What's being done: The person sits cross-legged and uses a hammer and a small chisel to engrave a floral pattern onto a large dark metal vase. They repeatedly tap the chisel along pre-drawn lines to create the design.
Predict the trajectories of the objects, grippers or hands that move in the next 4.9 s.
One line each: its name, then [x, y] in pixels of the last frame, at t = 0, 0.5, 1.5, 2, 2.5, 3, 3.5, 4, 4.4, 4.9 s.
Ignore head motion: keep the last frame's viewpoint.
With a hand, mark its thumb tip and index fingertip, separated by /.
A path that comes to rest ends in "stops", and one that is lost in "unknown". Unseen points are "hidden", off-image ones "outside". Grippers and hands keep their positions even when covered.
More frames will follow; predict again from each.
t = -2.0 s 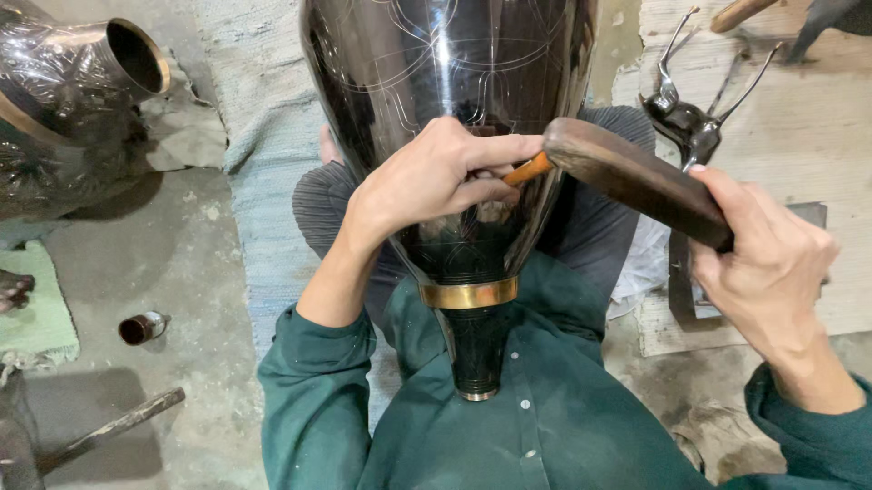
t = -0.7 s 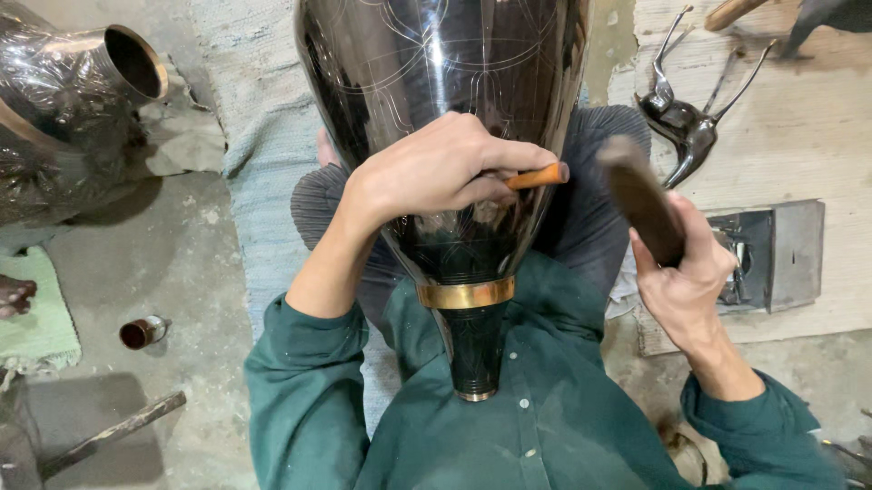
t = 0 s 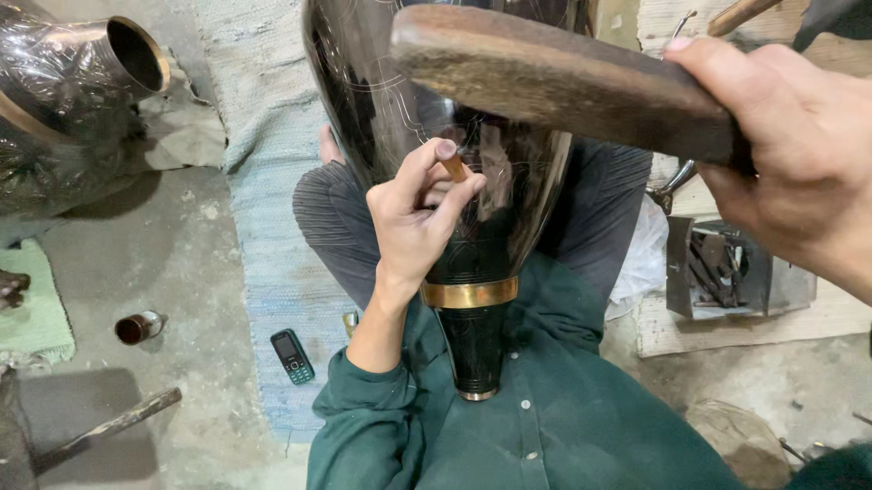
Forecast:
small orange-handled chisel: [454, 166] [487, 141] [520, 166] [554, 168] [521, 161] [515, 160] [515, 165] [506, 177] stops
flat wooden mallet stick: [620, 95] [644, 122] [671, 185] [659, 201] [713, 154] [663, 136] [649, 146] [659, 171] [658, 173] [667, 166]
left hand: [474, 181]/[449, 147] [495, 168]/[494, 112] [516, 191]/[541, 141] [542, 197]/[581, 147] [517, 190]/[532, 135] [512, 185]/[522, 135] [511, 191]/[521, 141] [513, 193]/[518, 166] [510, 196]/[515, 166] [501, 202]/[516, 165]
right hand: [695, 124]/[667, 66] [719, 165]/[682, 94] [704, 226]/[691, 167] [667, 235]/[697, 203] [709, 195]/[733, 144] [731, 178]/[714, 114] [701, 187]/[697, 123] [712, 201]/[696, 140] [713, 211]/[692, 149] [705, 206]/[694, 141]

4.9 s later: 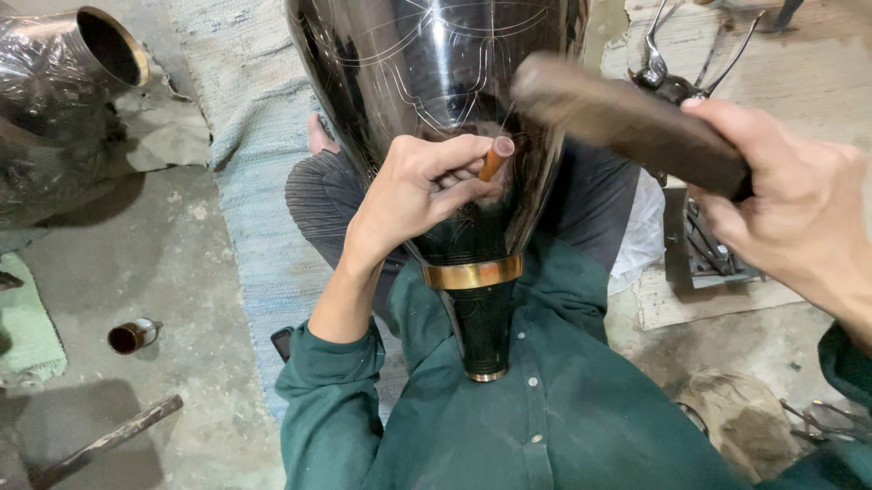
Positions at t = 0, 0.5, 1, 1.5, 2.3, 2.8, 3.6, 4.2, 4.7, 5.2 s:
small orange-handled chisel: [493, 162] [494, 166] [491, 176] [423, 135] [410, 131] [400, 143] [418, 124] [489, 97] [517, 112] [503, 106]
flat wooden mallet stick: [657, 136] [690, 126] [672, 158] [630, 143] [547, 40] [478, 44] [594, 33] [676, 72] [645, 155] [673, 113]
left hand: [488, 183]/[502, 144] [488, 192]/[500, 148] [488, 203]/[502, 160] [451, 143]/[417, 115] [436, 134]/[406, 116] [433, 142]/[410, 142] [448, 129]/[399, 100] [498, 128]/[493, 54] [513, 138]/[541, 72] [511, 132]/[529, 66]
right hand: [697, 176]/[684, 108] [684, 182]/[686, 124] [673, 187]/[692, 129] [640, 191]/[652, 113] [622, 29]/outside [566, 55]/outside [664, 27]/outside [704, 126]/[710, 51] [660, 191]/[684, 144] [689, 151]/[726, 99]

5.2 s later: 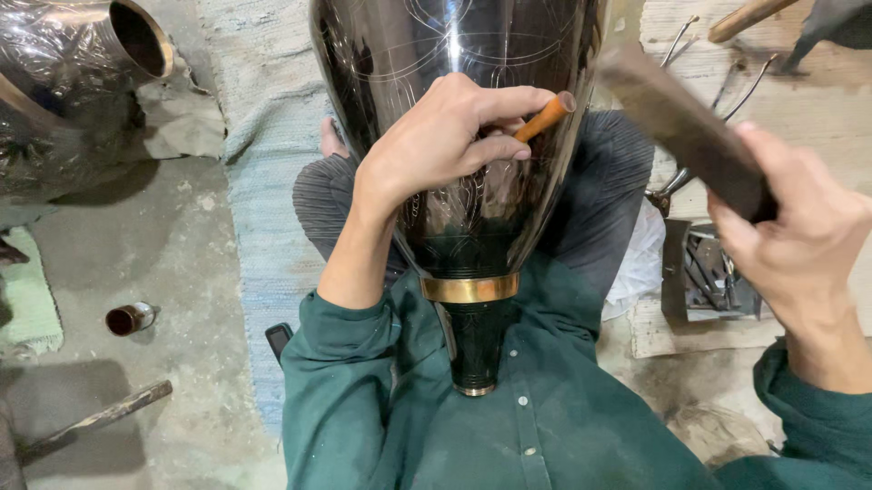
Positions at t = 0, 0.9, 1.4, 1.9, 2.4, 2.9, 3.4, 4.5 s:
small orange-handled chisel: [540, 121] [444, 135] [428, 149] [438, 174] [456, 157] [476, 139] [501, 124] [466, 129]
flat wooden mallet stick: [702, 143] [620, 73] [622, 67] [574, 104] [595, 126] [653, 85] [704, 73] [659, 102]
left hand: [544, 147]/[570, 86] [466, 143]/[438, 122] [464, 149]/[434, 134] [470, 167]/[430, 153] [465, 174]/[449, 170] [495, 145]/[479, 113] [520, 148]/[509, 106] [487, 146]/[468, 102]
right hand: [713, 182]/[756, 135] [685, 71]/[646, 7] [703, 70]/[645, 29] [682, 99]/[630, 45] [657, 137]/[584, 72] [726, 81]/[686, 22] [755, 130]/[743, 47] [725, 137]/[699, 72]

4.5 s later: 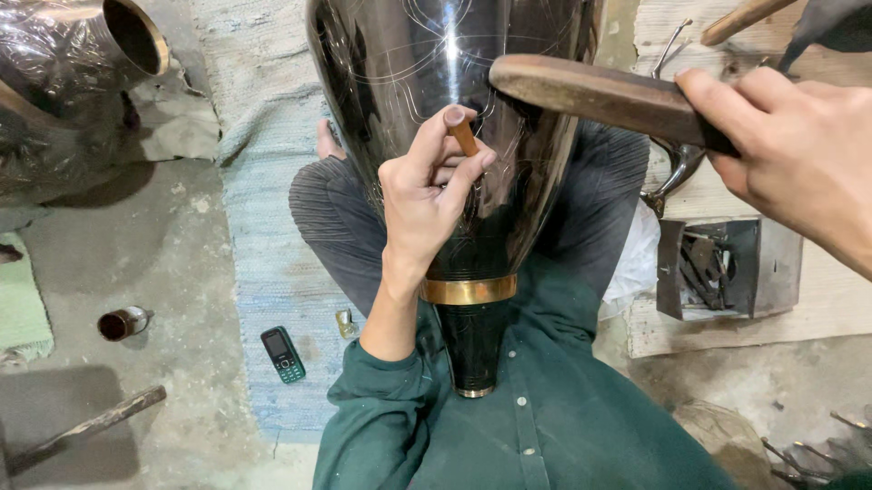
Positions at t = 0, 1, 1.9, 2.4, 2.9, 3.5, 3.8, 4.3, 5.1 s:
small orange-handled chisel: [465, 136] hidden hidden [451, 187] [458, 150] [494, 149] [491, 142] hidden hidden
flat wooden mallet stick: [654, 109] [608, 126] [615, 153] [616, 122] [653, 113] [663, 129] [671, 114] [610, 132] [606, 136]
left hand: [486, 153]/[467, 110] [473, 172]/[449, 164] [467, 191]/[454, 187] [478, 182]/[457, 182] [480, 162]/[458, 132] [506, 163]/[495, 120] [506, 162]/[494, 118] [478, 172]/[456, 166] [479, 171]/[458, 164]
right hand: [720, 142]/[693, 79] [687, 117]/[661, 60] [686, 154]/[612, 105] [720, 130]/[661, 80] [718, 140]/[689, 76] [743, 159]/[724, 85] [750, 151]/[719, 68] [711, 120]/[653, 81] [722, 125]/[660, 86]

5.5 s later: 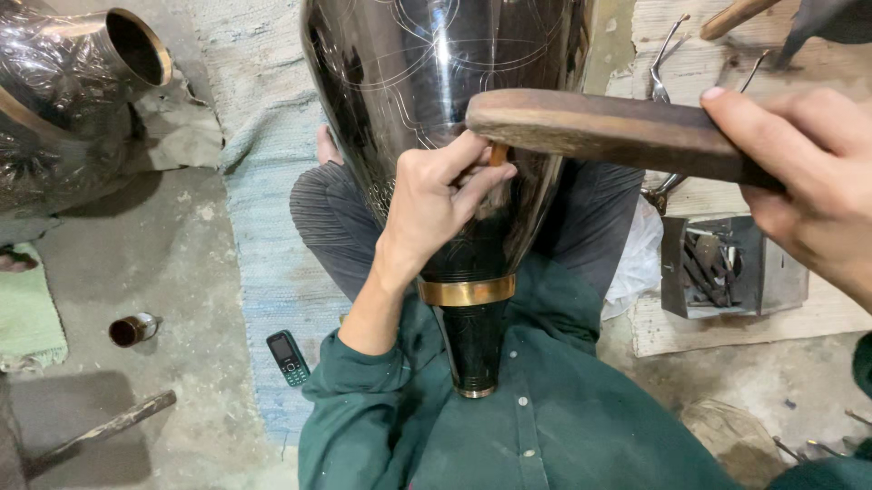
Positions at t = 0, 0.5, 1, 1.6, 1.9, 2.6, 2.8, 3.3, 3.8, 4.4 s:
small orange-handled chisel: [499, 155] [557, 170] [554, 160] [560, 163] [556, 165] [495, 139] [497, 139] [477, 156] [483, 159] [463, 173]
flat wooden mallet stick: [661, 137] [708, 213] [608, 221] [726, 219] [656, 214] [691, 110] [697, 89] [655, 132] [672, 124] [629, 142]
left hand: [512, 170]/[494, 139] [542, 190]/[590, 151] [539, 183]/[579, 142] [535, 190]/[581, 153] [534, 186]/[574, 152] [503, 165]/[499, 110] [505, 167]/[501, 109] [491, 171]/[482, 126] [492, 180]/[489, 128] [476, 183]/[468, 163]
right hand: [739, 166]/[719, 90] [653, 240]/[687, 216] [608, 256]/[640, 217] [635, 230]/[694, 209] [643, 229]/[679, 201] [685, 165]/[712, 104] [714, 152]/[715, 86] [702, 172]/[679, 104] [704, 168]/[714, 90] [729, 168]/[663, 94]

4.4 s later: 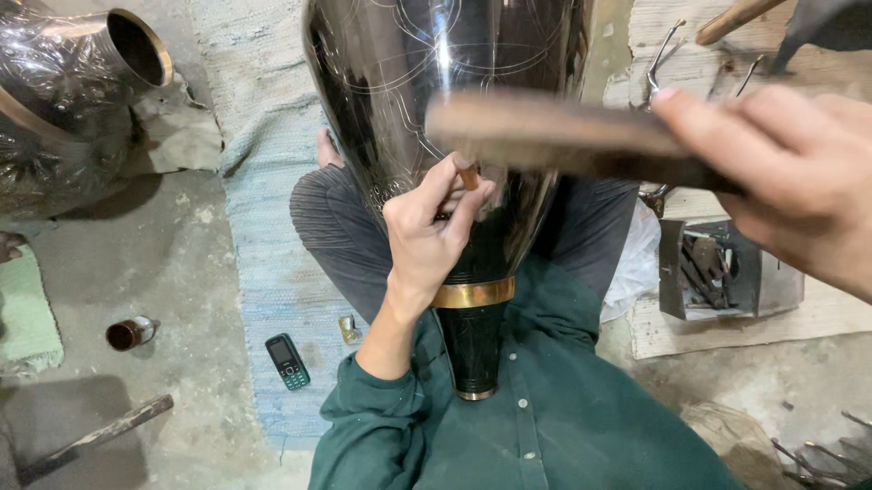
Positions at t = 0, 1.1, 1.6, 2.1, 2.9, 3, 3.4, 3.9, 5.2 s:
small orange-handled chisel: [467, 174] hidden [462, 183] [525, 165] [505, 152] [507, 150] [520, 157] [502, 174] [437, 210]
flat wooden mallet stick: [634, 146] [578, 197] [608, 145] [691, 152] [637, 179] [656, 167] [688, 144] [653, 185] [575, 169]
left hand: [480, 185]/[473, 165] [461, 212]/[445, 197] [479, 188]/[466, 182] [523, 193]/[534, 149] [513, 180]/[515, 122] [512, 180]/[517, 124] [518, 183]/[522, 141] [503, 199]/[510, 150] [464, 203]/[443, 203]
right hand: [732, 173]/[669, 98] [689, 201]/[594, 145] [700, 156]/[646, 97] [715, 209]/[723, 148] [672, 219]/[661, 157] [683, 205]/[680, 142] [705, 189]/[720, 128] [676, 216]/[658, 150] [667, 173]/[593, 119]

